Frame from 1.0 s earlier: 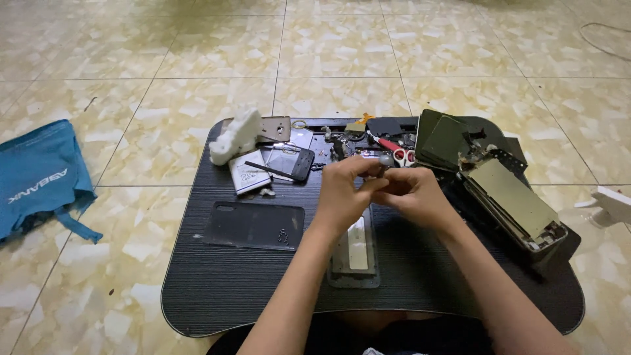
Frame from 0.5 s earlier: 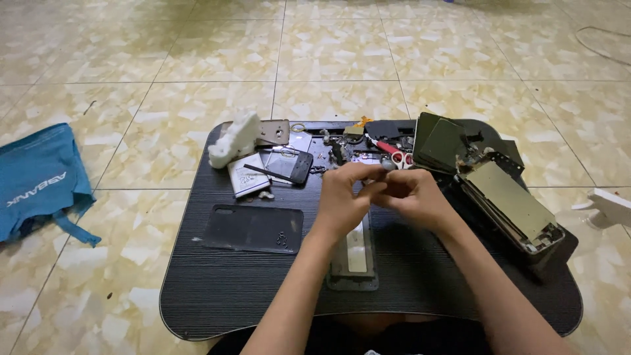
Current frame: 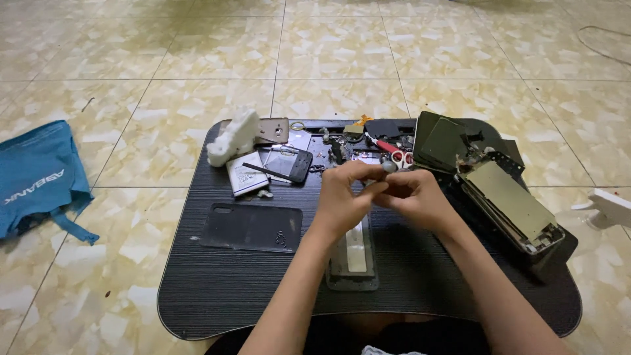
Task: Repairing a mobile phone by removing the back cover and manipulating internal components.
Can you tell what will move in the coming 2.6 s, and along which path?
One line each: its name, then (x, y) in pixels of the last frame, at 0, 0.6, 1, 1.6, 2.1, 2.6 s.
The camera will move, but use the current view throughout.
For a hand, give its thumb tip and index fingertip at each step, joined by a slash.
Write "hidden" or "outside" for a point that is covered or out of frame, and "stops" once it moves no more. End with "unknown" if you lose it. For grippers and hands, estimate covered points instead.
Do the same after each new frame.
left hand: (387, 186)/(387, 172) (387, 184)/(385, 174) (385, 185)/(383, 172) (391, 189)/(389, 163) (365, 241)/(358, 195) (366, 241)/(352, 198)

